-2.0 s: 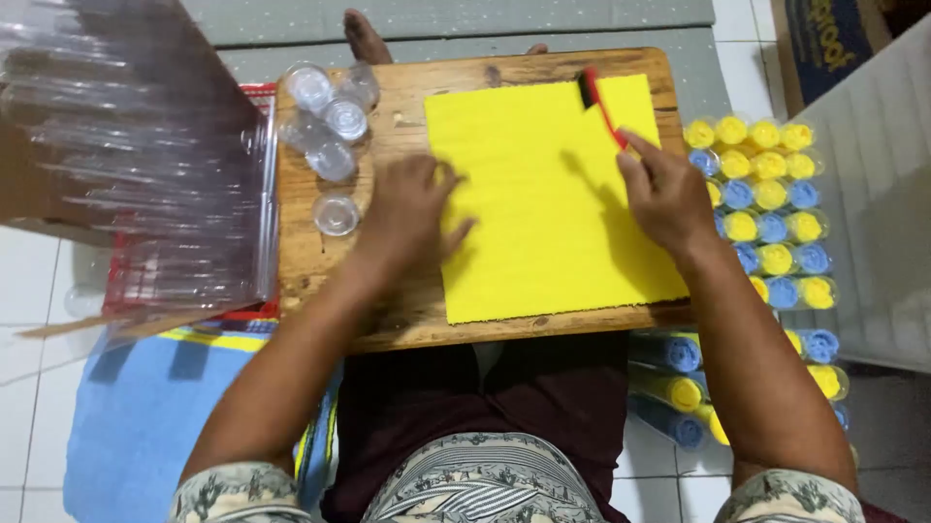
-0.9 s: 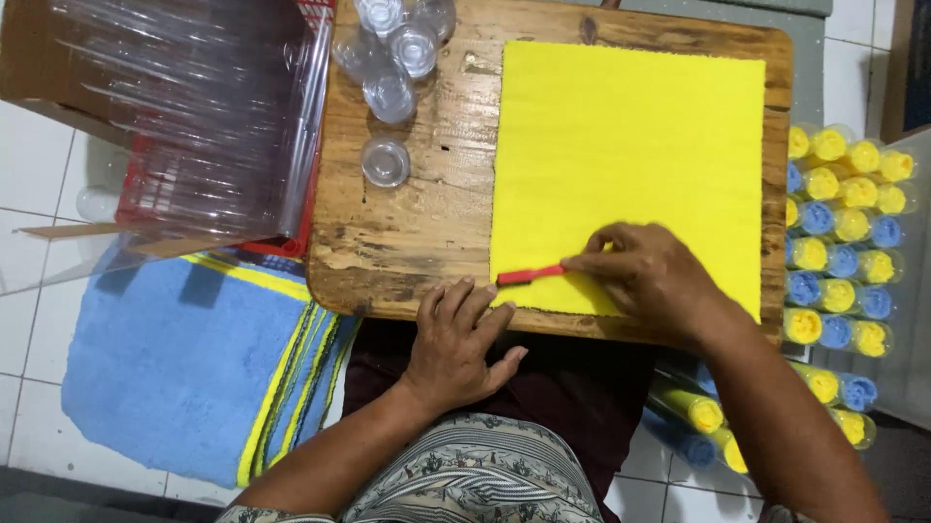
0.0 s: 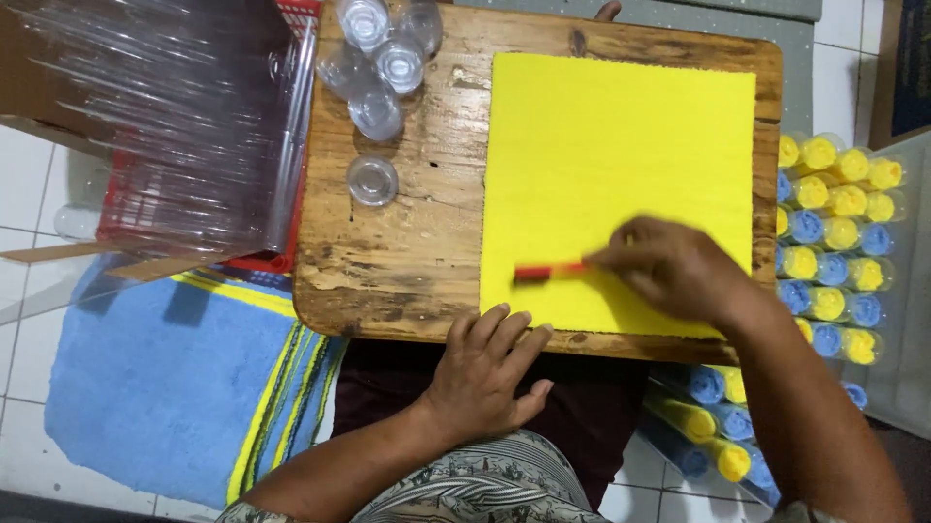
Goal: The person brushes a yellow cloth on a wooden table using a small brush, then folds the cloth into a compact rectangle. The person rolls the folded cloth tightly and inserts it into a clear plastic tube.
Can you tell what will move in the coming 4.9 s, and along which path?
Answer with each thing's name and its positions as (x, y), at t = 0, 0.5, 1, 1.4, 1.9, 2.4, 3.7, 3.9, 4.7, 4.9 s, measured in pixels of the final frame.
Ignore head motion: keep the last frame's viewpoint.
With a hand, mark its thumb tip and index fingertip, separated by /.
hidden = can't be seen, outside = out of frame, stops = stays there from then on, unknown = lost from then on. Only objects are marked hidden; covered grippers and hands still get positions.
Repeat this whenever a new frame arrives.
small red brush with black bristles: (570, 269) (576, 130) (595, 186) (602, 263) (629, 46) (628, 304) (643, 235) (655, 106) (663, 279) (666, 175)
left hand: (547, 386)/(544, 332) (543, 374)/(548, 326) (559, 387)/(564, 336) (564, 377)/(569, 324) (562, 378)/(569, 329) (593, 386)/(602, 325) (611, 373)/(628, 322) (608, 373)/(627, 323) (639, 376)/(645, 319) (629, 376)/(647, 321)
right hand: (613, 273)/(585, 259) (600, 134)/(593, 127) (639, 200)/(620, 190) (635, 268)/(615, 254) (662, 59)/(650, 35) (672, 312)/(643, 298) (687, 238)/(662, 231) (686, 111)/(674, 96) (708, 286)/(680, 269) (707, 179)/(692, 177)

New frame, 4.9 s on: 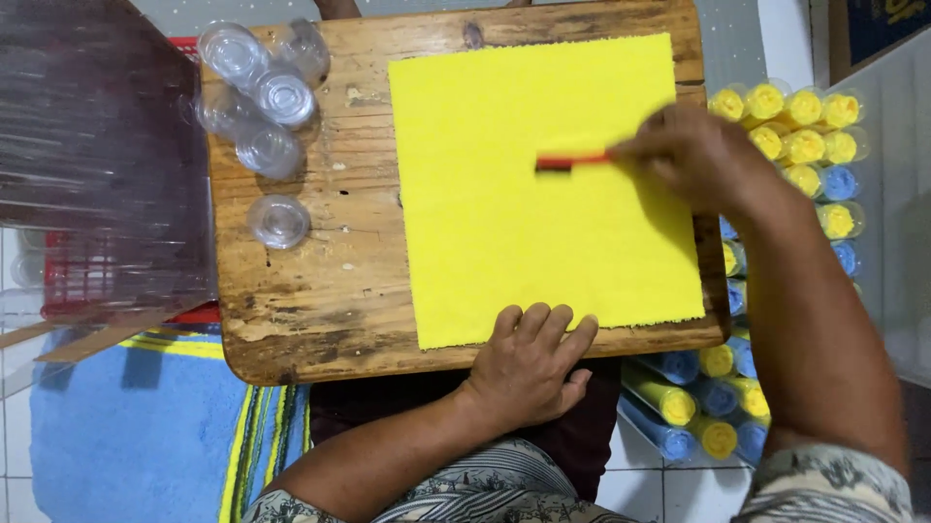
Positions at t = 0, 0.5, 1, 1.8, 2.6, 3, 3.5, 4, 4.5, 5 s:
small red brush with black bristles: (592, 160) (609, 86) (630, 250) (648, 205) (646, 27) (686, 252) (673, 151) (702, 71) (705, 240) (695, 26)
left hand: (582, 376)/(588, 319) (589, 386)/(591, 328) (614, 378)/(618, 314) (619, 385)/(631, 319) (624, 368)/(639, 306) (645, 373)/(656, 304) (652, 367)/(664, 303) (664, 382)/(665, 309) (678, 373)/(676, 296) (681, 383)/(677, 306)
right hand: (631, 158)/(620, 157) (652, 95)/(633, 78) (674, 254)/(648, 239) (694, 212)/(668, 195) (660, 35)/(656, 13) (732, 259)/(698, 241) (707, 157)/(687, 150) (731, 83)/(710, 62) (741, 250)/(717, 230) (714, 35)/(707, 21)

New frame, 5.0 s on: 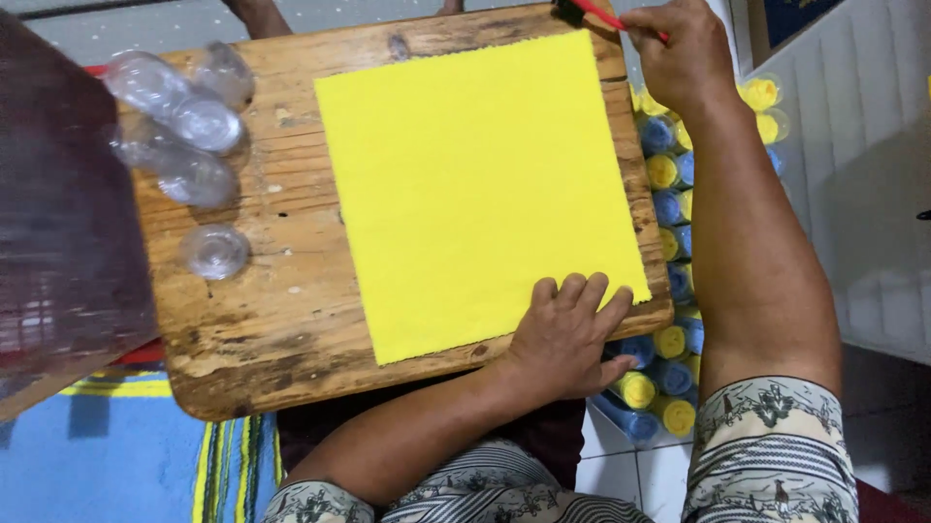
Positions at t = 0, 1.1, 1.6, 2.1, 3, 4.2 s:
yellow square cloth: (482, 193) (482, 193) (482, 193) (484, 201) (576, 462) (467, 189)
small red brush with black bristles: (612, 20) (238, 374) stops
left hand: (632, 365)/(621, 291) (321, 367)/(307, 311) (399, 363)/(385, 341) (385, 354)/(381, 343) outside (349, 177)/(319, 173)
right hand: (633, 27)/(626, 14) (329, 372)/(318, 364) (606, 317)/(610, 301) (622, 287)/(624, 280) outside (540, 58)/(537, 53)

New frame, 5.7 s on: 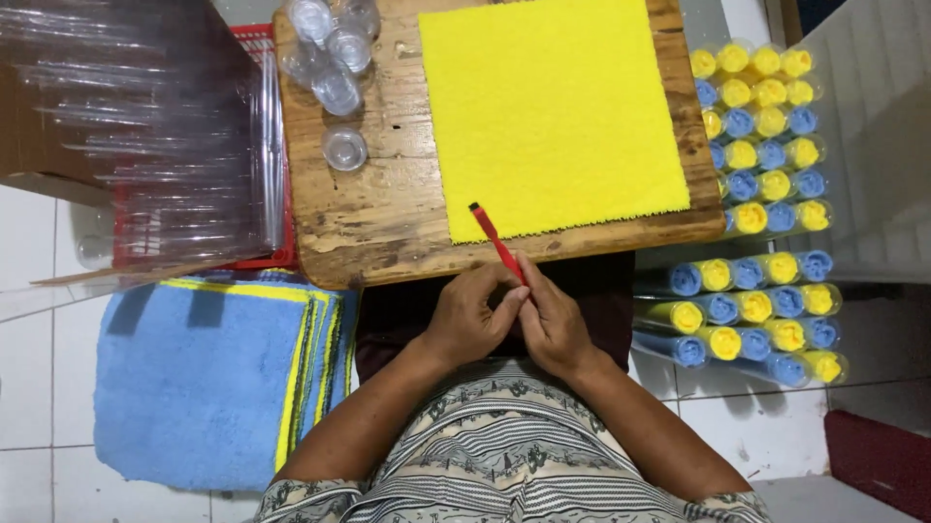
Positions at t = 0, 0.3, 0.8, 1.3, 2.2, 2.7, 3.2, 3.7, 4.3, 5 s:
small red brush with black bristles: (499, 244) (518, 239) (487, 244) (695, 220) (701, 222) (482, 226) (688, 203) (477, 218) (699, 190) (517, 201)
left hand: (530, 291)/(523, 283) (468, 259)/(463, 240) (472, 262)/(462, 246) (474, 263)/(459, 250) (484, 265)/(469, 245) (490, 267)/(471, 230) (469, 241)/(464, 236) (463, 240)/(453, 216) (460, 242)/(451, 214) (462, 229)/(455, 203)
right hand: (523, 297)/(518, 253) (541, 289)/(534, 253) (519, 283)/(500, 258) (710, 266)/(705, 229) (714, 276)/(709, 239) (522, 267)/(489, 236) (699, 256)/(693, 218) (513, 261)/(484, 228) (714, 246)/(708, 204) (540, 243)/(531, 234)

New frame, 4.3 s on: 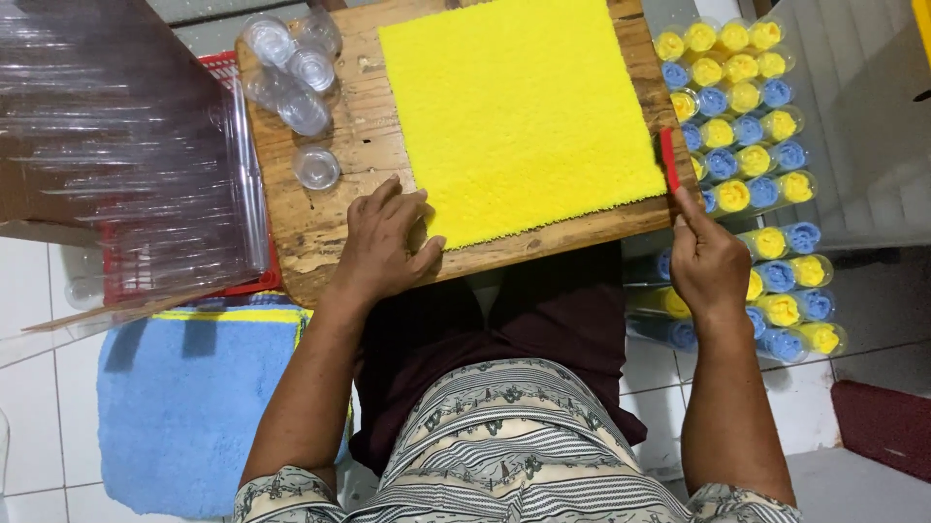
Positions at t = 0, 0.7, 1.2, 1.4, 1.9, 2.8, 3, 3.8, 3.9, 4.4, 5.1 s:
small red brush with black bristles: (671, 169) (490, 197) (669, 149) (511, 175) (527, 173) (451, 182) (504, 167) (453, 169) (437, 172) (605, 135) (441, 160)
left hand: (439, 243)/(428, 217) (440, 230)/(431, 206) (439, 233)/(429, 204) (439, 234)/(431, 197) (438, 232)/(430, 199) (437, 213)/(430, 185) (437, 212)/(428, 187) (440, 215)/(432, 176) (439, 214)/(430, 178) (437, 213)/(428, 178) (433, 186)/(425, 160)
right hand: (692, 224)/(682, 182) (517, 237)/(507, 229) (679, 211)/(674, 172) (537, 234)/(520, 220) (554, 220)/(548, 213) (487, 225)/(459, 195) (538, 213)/(519, 194) (486, 216)/(464, 187) (472, 216)/(446, 187) (631, 185)/(608, 151) (474, 201)/(451, 175)

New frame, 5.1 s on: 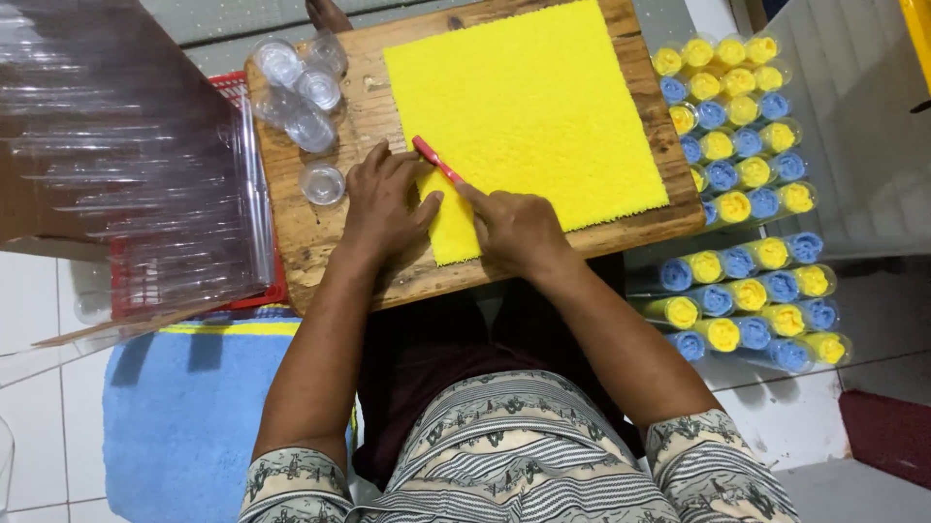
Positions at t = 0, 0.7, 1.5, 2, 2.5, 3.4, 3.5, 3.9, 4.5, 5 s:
small red brush with black bristles: (445, 170) (661, 114) (575, 129) (501, 119) (487, 134) (430, 128) (439, 125) (602, 88) (434, 115) (592, 73)
left hand: (438, 196)/(430, 170) (436, 198)/(428, 173) (436, 196)/(423, 164) (437, 178)/(425, 157) (433, 177)/(425, 155) (437, 166)/(426, 140) (437, 165)/(424, 139) (434, 160)/(421, 134) (435, 155)/(422, 125) (435, 154)/(421, 122)
right hand: (478, 210)/(455, 185) (674, 168)/(666, 132) (603, 174)/(581, 150) (540, 169)/(520, 151) (519, 169)/(502, 159) (468, 166)/(442, 144) (478, 162)/(450, 138) (627, 134)/(611, 106) (475, 151)/(451, 132) (625, 121)/(603, 89)

